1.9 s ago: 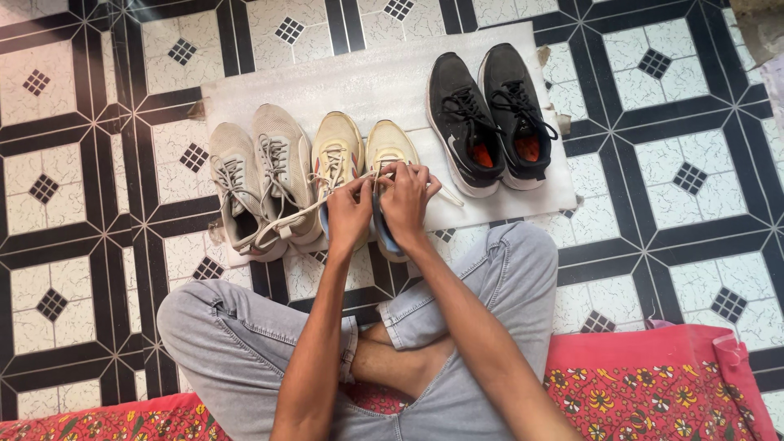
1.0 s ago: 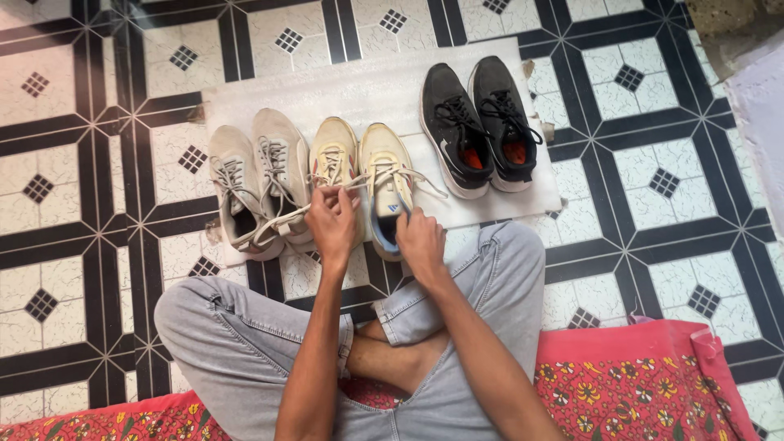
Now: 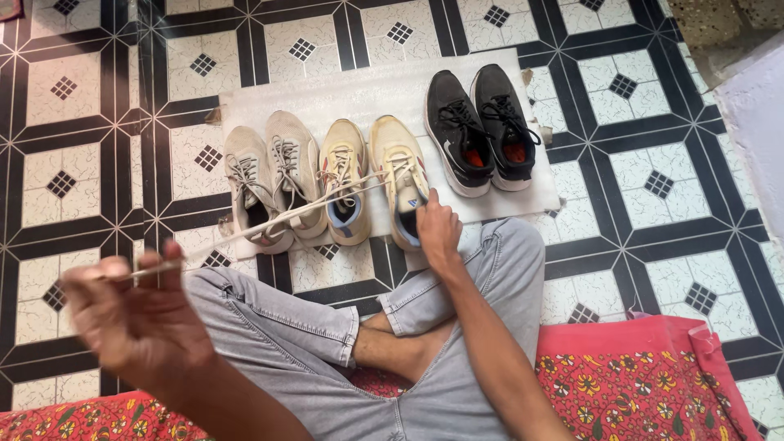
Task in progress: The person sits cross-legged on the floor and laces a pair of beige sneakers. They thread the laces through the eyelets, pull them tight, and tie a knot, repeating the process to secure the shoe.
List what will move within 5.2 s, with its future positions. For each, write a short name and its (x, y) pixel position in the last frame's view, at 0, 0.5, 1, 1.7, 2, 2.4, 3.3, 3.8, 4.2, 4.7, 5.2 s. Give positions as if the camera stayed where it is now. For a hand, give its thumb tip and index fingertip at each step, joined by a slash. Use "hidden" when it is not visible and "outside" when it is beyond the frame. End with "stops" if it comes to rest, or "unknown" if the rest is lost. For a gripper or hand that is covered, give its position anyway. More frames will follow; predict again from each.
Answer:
cream shoelace: (282, 218) (364, 176) (383, 188) (386, 187) (392, 183) (394, 179) (396, 182) (394, 184) (393, 179) (401, 175) (394, 181)
left hand: (107, 281)/(123, 284) (365, 187)/(365, 182) (392, 175)/(387, 192) (390, 181)/(387, 195) (389, 187)/(388, 196) (397, 178)/(390, 181) (393, 178)/(387, 192) (392, 183)/(400, 193) (396, 182)/(390, 183) (405, 170)/(406, 167) (385, 182)/(381, 174)
right hand: (423, 206)/(432, 192) (419, 199)/(431, 180) (416, 194)/(426, 176) (422, 188)/(428, 175) (430, 180)/(433, 171) (427, 184)/(429, 170) (429, 182)/(428, 158) (426, 182)/(429, 163) (418, 184)/(418, 167) (427, 186)/(432, 180) (424, 187)/(429, 181)

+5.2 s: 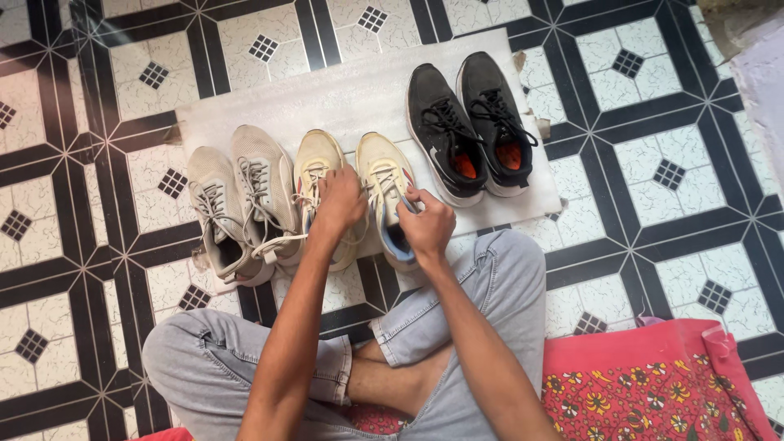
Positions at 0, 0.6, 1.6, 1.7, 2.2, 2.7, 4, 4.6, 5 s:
cream shoelace: (371, 189) (372, 188) (310, 373) (300, 380) (340, 312) (365, 247) (392, 186) stops
left hand: (360, 191)/(356, 181) (371, 185)/(365, 186) outside outside (283, 316)/(274, 286) (356, 268)/(356, 257) (396, 186)/(388, 181) stops
right hand: (403, 200)/(408, 193) (402, 204)/(407, 198) (332, 312)/(327, 301) (327, 311)/(324, 299) (402, 221)/(393, 206) (373, 266)/(363, 249) (406, 190)/(410, 181) (403, 192)/(405, 181) (400, 191)/(403, 181)

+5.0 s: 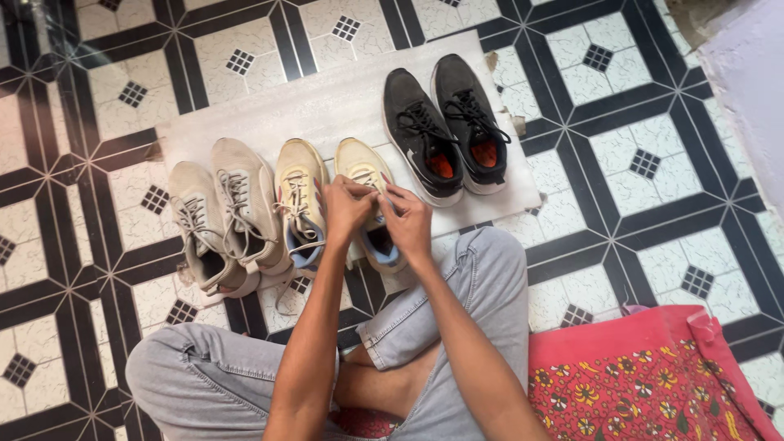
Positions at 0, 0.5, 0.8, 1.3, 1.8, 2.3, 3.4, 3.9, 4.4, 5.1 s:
cream shoelace: (375, 190) (373, 188) (373, 182) (374, 183) (374, 183) (377, 179) (381, 179) (380, 177) (387, 175) (392, 173)
right hand: (381, 195)/(383, 185) (377, 199)/(379, 187) (383, 182)/(386, 177) (379, 182)/(383, 184) (378, 181)/(382, 178) (388, 172)/(393, 176) (382, 187)/(381, 173) (385, 174)/(390, 179) (395, 168)/(392, 177) (406, 163)/(407, 172)

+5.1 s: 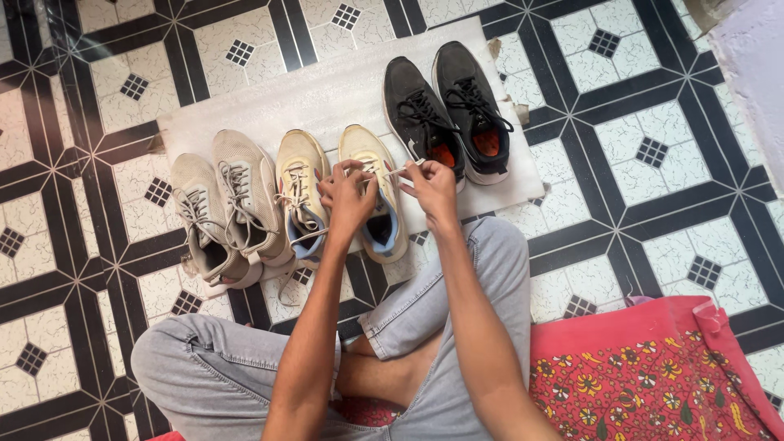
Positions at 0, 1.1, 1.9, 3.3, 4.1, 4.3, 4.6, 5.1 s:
cream shoelace: (394, 172) (416, 181) (390, 180) (414, 173) (412, 183) (403, 183) (386, 184) (388, 175)
left hand: (378, 183)/(375, 181) (376, 197)/(374, 183) (379, 191)/(377, 184) (381, 191)/(377, 185) (378, 190)/(375, 174) (376, 212)/(370, 174) (365, 225)/(373, 200) (373, 219)/(367, 193)
right hand: (408, 162)/(410, 171) (434, 161)/(437, 163) (390, 182)/(393, 174) (437, 167)/(432, 175) (439, 172)/(438, 176) (420, 175)/(419, 171) (396, 186)/(403, 182) (405, 176)/(400, 183)

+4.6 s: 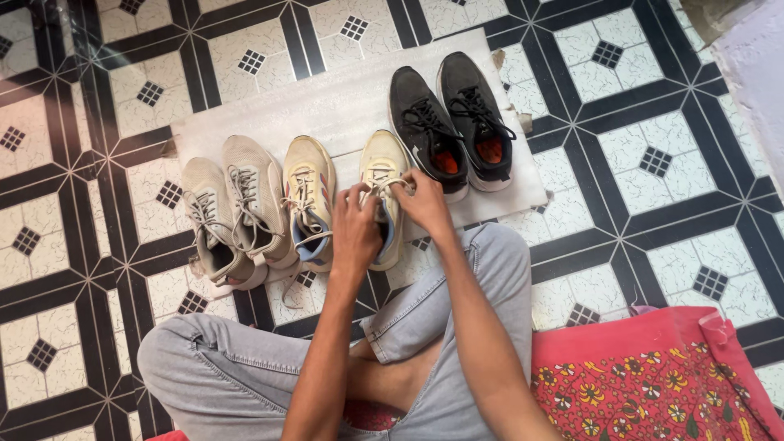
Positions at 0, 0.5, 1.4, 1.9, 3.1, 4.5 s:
cream shoelace: (388, 183) (390, 174) (388, 176) (386, 185) (370, 183) (372, 185)
left hand: (366, 223)/(375, 197) (375, 216)/(369, 190) (371, 218)/(366, 212) (372, 222)/(371, 213) (368, 220)/(363, 213) (367, 224)/(370, 216)
right hand: (398, 185)/(405, 181) (407, 176)/(402, 182) (405, 175)/(398, 185) (413, 167)/(411, 176) (385, 193)/(383, 185) (380, 194)/(382, 183)

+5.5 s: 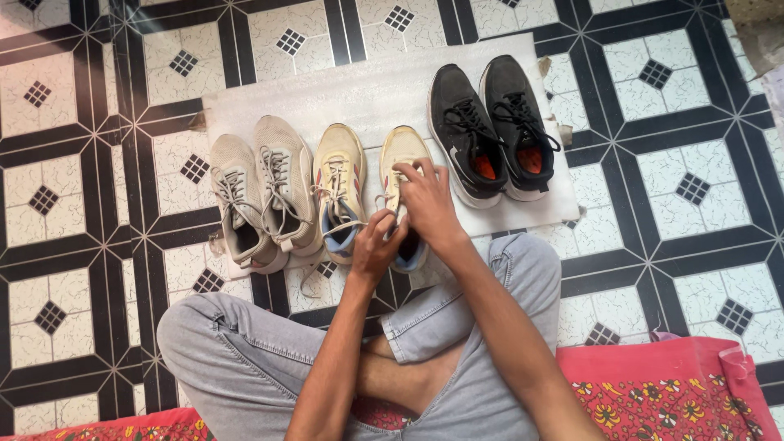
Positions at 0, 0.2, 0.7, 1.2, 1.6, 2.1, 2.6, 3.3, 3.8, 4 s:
cream shoelace: (394, 191) (395, 189) (399, 187) (396, 187) (398, 195) (395, 194) (397, 192) (381, 203) (326, 266) (278, 306)
left hand: (398, 225)/(407, 220) (399, 225)/(404, 224) (402, 221)/(401, 213) (390, 219)/(386, 196) (392, 210)/(387, 198) (385, 207)/(386, 199) (383, 206)/(386, 198) (350, 201)/(353, 202) (219, 288)/(200, 301) (99, 384)/(64, 413)
right hand: (403, 201)/(404, 194) (408, 200)/(407, 195) (420, 186)/(419, 188) (420, 177)/(413, 178) (412, 195)/(404, 189) (400, 207)/(396, 201) (400, 204)/(399, 193) (392, 256)/(408, 239) (392, 254)/(418, 246) (390, 255)/(417, 245)

